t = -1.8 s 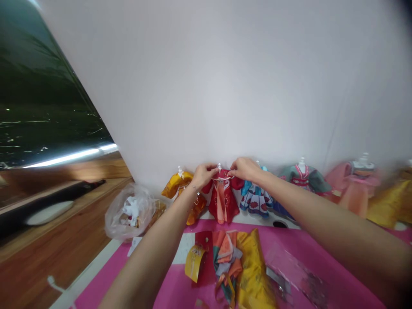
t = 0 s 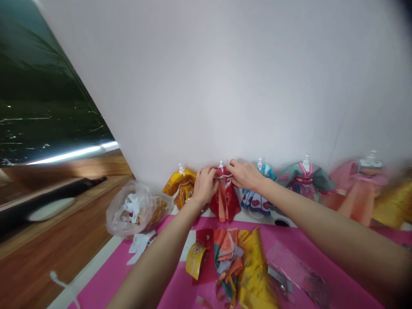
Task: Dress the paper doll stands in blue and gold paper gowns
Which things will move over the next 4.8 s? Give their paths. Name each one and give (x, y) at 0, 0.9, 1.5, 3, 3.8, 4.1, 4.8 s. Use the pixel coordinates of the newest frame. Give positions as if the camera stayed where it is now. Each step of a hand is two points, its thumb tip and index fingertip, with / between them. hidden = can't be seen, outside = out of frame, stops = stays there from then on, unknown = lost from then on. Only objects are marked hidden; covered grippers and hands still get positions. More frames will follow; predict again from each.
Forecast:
blue floral doll gown on a white stand: (257, 193) (257, 193) (257, 193) (257, 193) (268, 187) (275, 187) hidden
left hand: (216, 179)/(220, 177) (214, 180)/(219, 177) (208, 178)/(212, 174) (218, 212)/(213, 211) (235, 293)/(240, 302) (227, 291)/(233, 300) unknown
right hand: (231, 176)/(229, 172) (233, 175)/(231, 174) (235, 175)/(234, 170) (236, 220)/(229, 216) (255, 161)/(258, 160) (258, 156)/(261, 159) unknown

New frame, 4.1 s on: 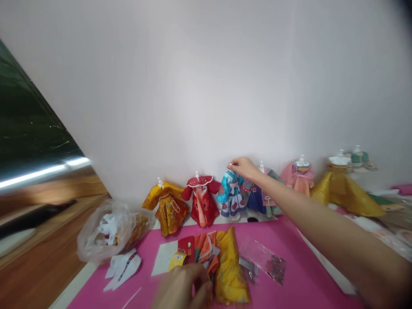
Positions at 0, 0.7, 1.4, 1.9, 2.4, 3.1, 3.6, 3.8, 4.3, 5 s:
left hand: (201, 287)/(207, 294) outside unknown
right hand: (226, 166)/(229, 168) (295, 206)/(270, 209) unknown

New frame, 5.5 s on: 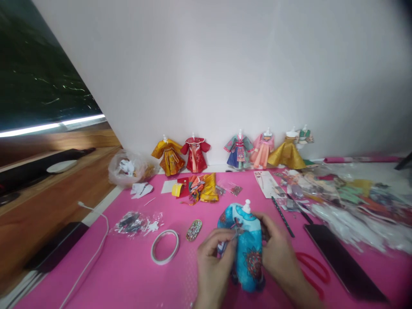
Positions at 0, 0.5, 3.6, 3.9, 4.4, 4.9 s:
blue floral doll gown on a white stand: (244, 244) (241, 243) (221, 238) (222, 238) (227, 238) (240, 232)
left hand: (234, 238)/(239, 242) (231, 242)/(239, 236) (197, 225)/(205, 221) (219, 231)/(217, 219) (218, 226)/(216, 216) (238, 265)/(229, 237)

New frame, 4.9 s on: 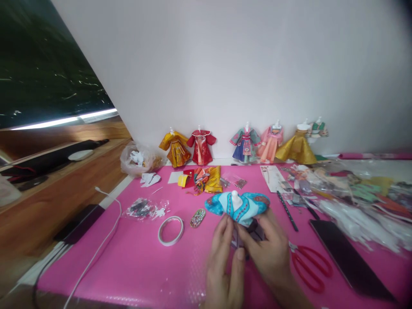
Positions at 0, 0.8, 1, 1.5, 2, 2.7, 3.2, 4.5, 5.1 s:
blue floral doll gown on a white stand: (239, 219) (239, 253) stops
right hand: (238, 222)/(238, 217) (251, 239)/(240, 238) (250, 238)/(244, 235) (253, 244)/(245, 241) (252, 238)/(246, 238) (250, 231)/(250, 239) (245, 224)/(243, 231) (246, 229)/(243, 232) (248, 228)/(246, 234)

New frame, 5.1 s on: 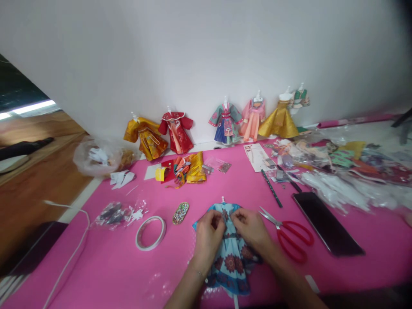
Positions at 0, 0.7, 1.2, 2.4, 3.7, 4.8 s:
left hand: (222, 218)/(225, 220) (226, 225)/(234, 226) (223, 222)/(228, 224) (221, 222)/(223, 224) (224, 223)/(236, 222) (218, 217)/(215, 214)
right hand: (233, 217)/(232, 223) (233, 218)/(230, 220) (236, 217)/(235, 222) (232, 216)/(232, 222) (235, 214)/(235, 218) (227, 221)/(221, 224)

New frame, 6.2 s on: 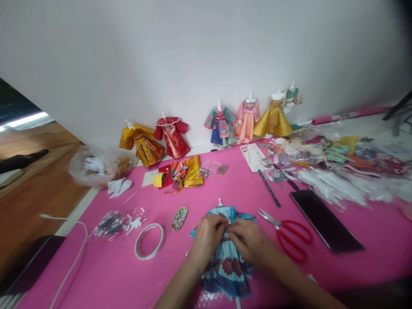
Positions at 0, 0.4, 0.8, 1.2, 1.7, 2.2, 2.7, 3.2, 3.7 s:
blue floral doll gown on a white stand: (227, 248) (228, 245) (228, 245) (227, 247) (227, 240) (227, 239) (220, 257) (196, 279) (200, 260)
left hand: (225, 223)/(231, 224) (225, 239)/(235, 232) (222, 238)/(227, 230) (219, 219)/(222, 220) (219, 216)/(218, 221) (225, 217)/(216, 219) (220, 238)/(207, 237) (201, 261)/(185, 243) (193, 233)/(187, 210)
right hand: (231, 232)/(228, 237) (240, 237)/(225, 221) (239, 234)/(224, 223) (228, 219)/(227, 221) (230, 218)/(228, 218) (229, 217)/(227, 221) (223, 239)/(224, 244) (220, 269)/(222, 277) (241, 246)/(240, 252)

